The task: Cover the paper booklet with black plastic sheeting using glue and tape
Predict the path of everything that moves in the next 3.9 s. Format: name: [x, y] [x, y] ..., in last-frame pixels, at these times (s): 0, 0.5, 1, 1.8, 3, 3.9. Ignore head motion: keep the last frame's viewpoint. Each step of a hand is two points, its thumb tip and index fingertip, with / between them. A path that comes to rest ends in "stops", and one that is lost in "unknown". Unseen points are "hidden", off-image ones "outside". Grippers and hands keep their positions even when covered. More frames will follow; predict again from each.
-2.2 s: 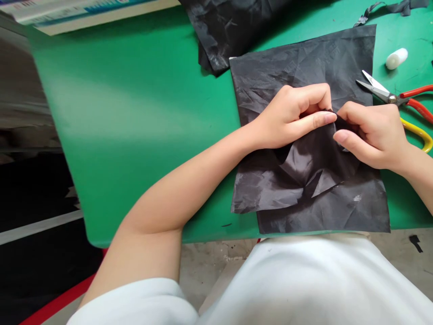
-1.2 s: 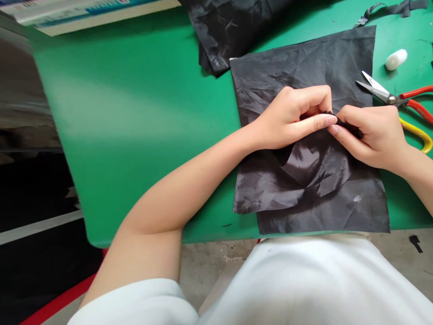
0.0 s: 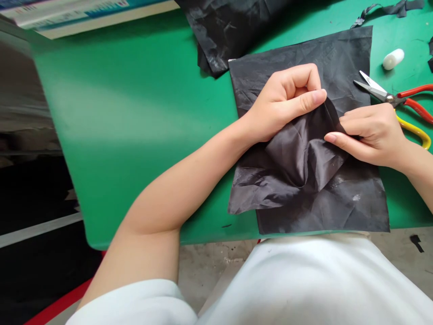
left hand: [336, 90]/[305, 104] [344, 81]/[301, 95] [345, 77]/[299, 92] [328, 75]/[300, 91] [327, 80]/[300, 98] [329, 85]/[302, 100]
right hand: [323, 136]/[359, 145] [321, 140]/[350, 147] [321, 140]/[348, 146] [322, 144]/[343, 149] [319, 144]/[340, 150] [319, 145]/[339, 150]

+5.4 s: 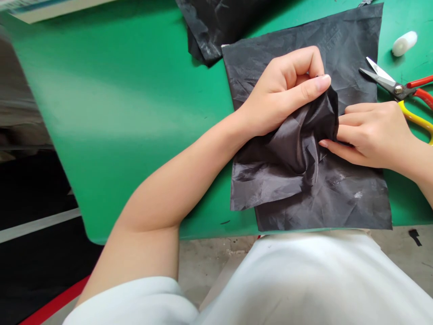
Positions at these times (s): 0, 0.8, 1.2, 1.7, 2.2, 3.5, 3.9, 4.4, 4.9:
left hand: [332, 79]/[307, 93] [331, 84]/[312, 97] [329, 80]/[309, 94] [326, 65]/[302, 89] [330, 68]/[303, 90] [325, 63]/[303, 89] [325, 67]/[302, 89] [313, 49]/[303, 73] [315, 47]/[303, 75]
right hand: [320, 142]/[342, 142] [320, 140]/[341, 142] [319, 139]/[338, 143] [322, 138]/[341, 145] [320, 139]/[345, 145] [326, 136]/[348, 145] [329, 138]/[349, 148] [330, 141]/[358, 152] [329, 141]/[361, 151]

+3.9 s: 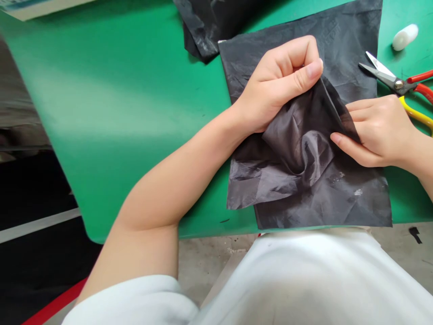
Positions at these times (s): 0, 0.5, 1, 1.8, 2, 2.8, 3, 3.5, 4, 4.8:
small black plastic sheet piece: [295, 149] [295, 144] [295, 145] [296, 147] [299, 150] [300, 153] [300, 153] [300, 153] [297, 157] [298, 157]
left hand: [324, 60]/[300, 84] [311, 42]/[301, 68] [314, 41]/[301, 70] [326, 51]/[301, 81] [332, 63]/[302, 89] [326, 52]/[300, 87] [327, 58]/[300, 88] [325, 60]/[300, 86] [338, 74]/[301, 97] [338, 77]/[302, 97]
right hand: [329, 135]/[348, 145] [329, 137]/[358, 149] [329, 138]/[361, 148] [326, 144]/[354, 147] [324, 151]/[351, 143] [360, 123]/[354, 129] [360, 120]/[349, 130] [341, 116]/[349, 129] [329, 127]/[349, 132] [326, 130]/[348, 133]

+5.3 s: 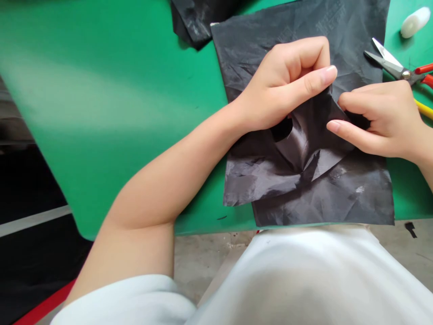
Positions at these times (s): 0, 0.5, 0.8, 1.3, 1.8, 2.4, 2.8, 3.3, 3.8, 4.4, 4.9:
left hand: [349, 66]/[304, 90] [346, 73]/[308, 92] [347, 74]/[307, 92] [350, 75]/[306, 93] [353, 79]/[306, 93] [351, 79]/[308, 93] [344, 77]/[304, 94] [343, 70]/[304, 86] [334, 63]/[305, 81] [332, 58]/[303, 79] [333, 61]/[308, 78]
right hand: [324, 125]/[341, 127] [323, 127]/[347, 130] [322, 126]/[342, 129] [323, 125]/[338, 128] [325, 125]/[337, 127] [322, 126]/[341, 130] [327, 117]/[352, 128] [323, 125]/[365, 134] [321, 131]/[372, 134] [322, 133]/[353, 140] [321, 133]/[350, 139]

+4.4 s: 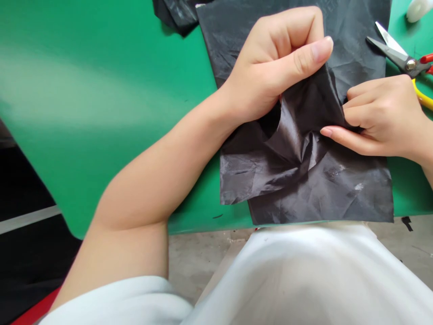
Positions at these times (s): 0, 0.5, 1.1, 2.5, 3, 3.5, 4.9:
left hand: [332, 40]/[300, 68] [333, 45]/[305, 67] [327, 59]/[289, 70] [338, 58]/[301, 77] [337, 57]/[307, 74] [344, 51]/[306, 75] [332, 37]/[305, 71]
right hand: [321, 128]/[353, 136] [320, 128]/[350, 134] [321, 128]/[363, 132] [320, 128]/[357, 134] [320, 127]/[357, 132] [322, 128]/[359, 133] [324, 131]/[351, 135]

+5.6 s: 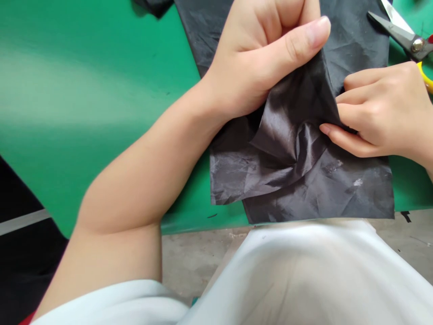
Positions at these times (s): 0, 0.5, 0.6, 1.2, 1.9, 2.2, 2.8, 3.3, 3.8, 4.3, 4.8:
small black plastic sheet piece: [283, 140] [279, 144] [281, 140] [284, 128] [290, 124] [290, 126] [299, 137] [292, 158] [284, 154] stops
right hand: [322, 125]/[347, 127] [319, 125]/[351, 127] [320, 123]/[356, 128] [304, 142]/[373, 126] [321, 129]/[390, 124] [330, 124]/[389, 127] unknown

